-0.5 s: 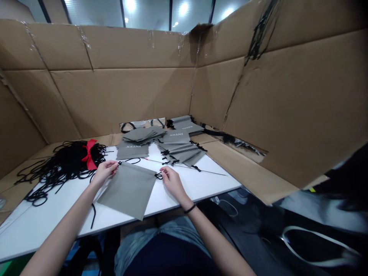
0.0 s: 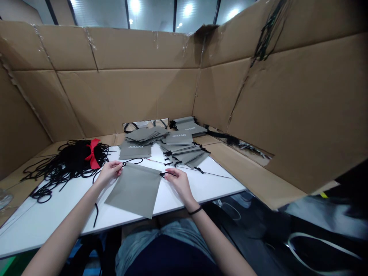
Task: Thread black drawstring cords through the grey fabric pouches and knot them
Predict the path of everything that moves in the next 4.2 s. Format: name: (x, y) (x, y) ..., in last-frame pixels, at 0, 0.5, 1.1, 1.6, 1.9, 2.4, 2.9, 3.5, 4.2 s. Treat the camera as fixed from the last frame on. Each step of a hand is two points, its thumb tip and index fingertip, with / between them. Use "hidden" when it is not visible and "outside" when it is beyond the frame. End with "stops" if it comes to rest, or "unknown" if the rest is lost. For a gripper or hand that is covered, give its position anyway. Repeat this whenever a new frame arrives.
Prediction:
left hand: (125, 165)/(123, 166) (125, 165)/(121, 167) (125, 167)/(120, 169) (125, 167)/(121, 169) (125, 166)/(120, 169) (124, 167)/(120, 169) (124, 166)/(120, 168) (123, 168)/(121, 169) (118, 169)/(116, 169)
right hand: (166, 174)/(166, 171) (168, 178)/(168, 174) (175, 175)/(173, 172) (176, 180)/(172, 171) (173, 179)/(169, 173) (175, 179)/(171, 174) (170, 180)/(170, 175) (172, 173)/(172, 173) (176, 171)/(176, 171)

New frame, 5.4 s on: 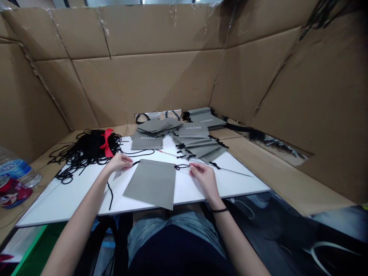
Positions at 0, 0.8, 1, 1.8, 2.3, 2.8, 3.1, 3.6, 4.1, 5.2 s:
grey fabric pouch: (152, 183) (152, 183) (151, 184) (159, 181) (160, 180) (164, 185) (175, 179) (175, 182) (176, 183) (173, 184)
black drawstring cord: (181, 166) (180, 167) (180, 167) (188, 164) (191, 161) (191, 164) (196, 154) (138, 163) (139, 164) (142, 164)
left hand: (133, 166)/(133, 165) (132, 163)/(131, 164) (131, 162)/(130, 161) (128, 157)/(127, 154) (125, 154)/(122, 151) (131, 165)/(132, 163) (133, 165)/(134, 162) (134, 167)/(136, 164) (132, 167)/(134, 164) (139, 168)/(141, 166)
right hand: (189, 165)/(189, 165) (189, 165)/(189, 165) (189, 165)/(190, 166) (198, 164)/(200, 165) (203, 162)/(205, 163) (201, 162)/(203, 163) (209, 149)/(208, 150) (139, 159)/(142, 163) (142, 166)/(142, 162) (147, 165)/(146, 167)

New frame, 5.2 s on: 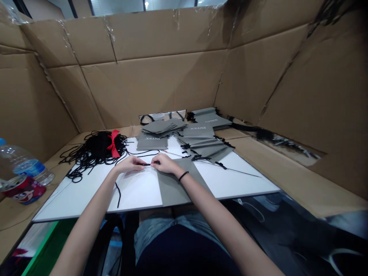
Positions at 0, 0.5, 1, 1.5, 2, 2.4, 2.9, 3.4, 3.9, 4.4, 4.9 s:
black drawstring cord: (147, 164) (147, 165) (148, 164) (150, 157) (153, 157) (154, 157) (155, 160) (155, 161) (155, 158) stops
left hand: (145, 168)/(147, 166) (145, 167)/(148, 166) (145, 170)/(142, 175) (151, 162)/(152, 163) (156, 160)/(155, 162) (156, 164)/(157, 162) (152, 164)/(154, 166) (151, 166)/(153, 165) (154, 163)/(157, 162) (157, 162)/(157, 161) (158, 160)/(156, 161)
right hand: (152, 165)/(152, 167) (152, 165)/(152, 167) (152, 162)/(152, 164) (152, 160)/(150, 166) (152, 161)/(156, 164) (153, 160)/(157, 167) (155, 163)/(158, 167) (154, 162)/(158, 167) (154, 159)/(158, 164) stops

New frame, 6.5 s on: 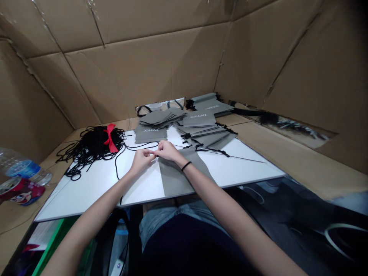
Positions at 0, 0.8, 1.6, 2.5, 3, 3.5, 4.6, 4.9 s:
left hand: (158, 155)/(157, 156) (155, 156)/(155, 156) (155, 157)/(154, 157) (153, 153)/(154, 155) (155, 154)/(153, 156) (154, 158)/(154, 159) (155, 146)/(151, 151) (154, 148)/(150, 152)
right hand: (154, 153)/(159, 155) (153, 151)/(159, 155) (152, 151)/(160, 156) (157, 155)/(161, 156) (156, 155)/(158, 160) (155, 158)/(157, 161) (162, 155)/(159, 155) (153, 153)/(152, 154)

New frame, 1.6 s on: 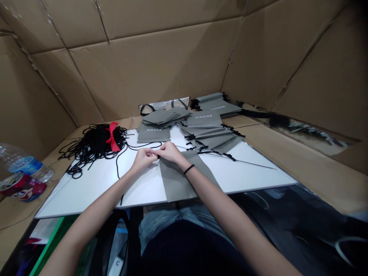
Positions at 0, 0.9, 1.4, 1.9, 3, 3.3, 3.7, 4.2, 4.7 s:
left hand: (157, 157)/(156, 158) (156, 154)/(156, 156) (157, 155)/(155, 156) (156, 159)/(156, 159) (157, 147)/(153, 151) (156, 149)/(152, 152) (153, 148)/(152, 152) (158, 151)/(153, 158) (160, 158)/(157, 157)
right hand: (155, 152)/(162, 157) (159, 156)/(164, 157) (158, 156)/(160, 161) (158, 159)/(159, 162) (164, 156)/(161, 156) (155, 153)/(155, 154) (157, 156)/(158, 158) (158, 158)/(158, 158) (158, 158)/(159, 160)

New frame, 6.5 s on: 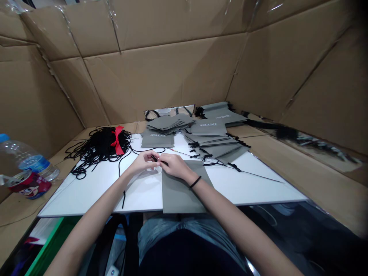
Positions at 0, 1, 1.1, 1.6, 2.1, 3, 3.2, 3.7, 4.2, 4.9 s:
grey fabric pouch: (186, 188) (185, 185) (179, 183) (167, 140) (176, 136) (182, 143) stops
black drawstring cord: (158, 159) (156, 153) (158, 150) (165, 175) (166, 164) (158, 161) (159, 160) (157, 159) (156, 156) (155, 153)
left hand: (160, 164)/(159, 158) (156, 161)/(156, 150) (155, 161)/(156, 152) (160, 165)/(167, 168) (164, 169)/(168, 168) (159, 160)/(156, 150) (158, 159)/(155, 149) (156, 156)/(158, 155) (153, 155)/(155, 153) (150, 151)/(153, 151)
right hand: (159, 163)/(159, 166) (158, 157)/(161, 162) (158, 148)/(162, 153) (191, 128)/(192, 127) (202, 132)/(202, 132) (161, 156)/(158, 152) (156, 163)/(157, 165) (159, 161)/(159, 164) (161, 158)/(160, 160) (161, 152)/(161, 154)

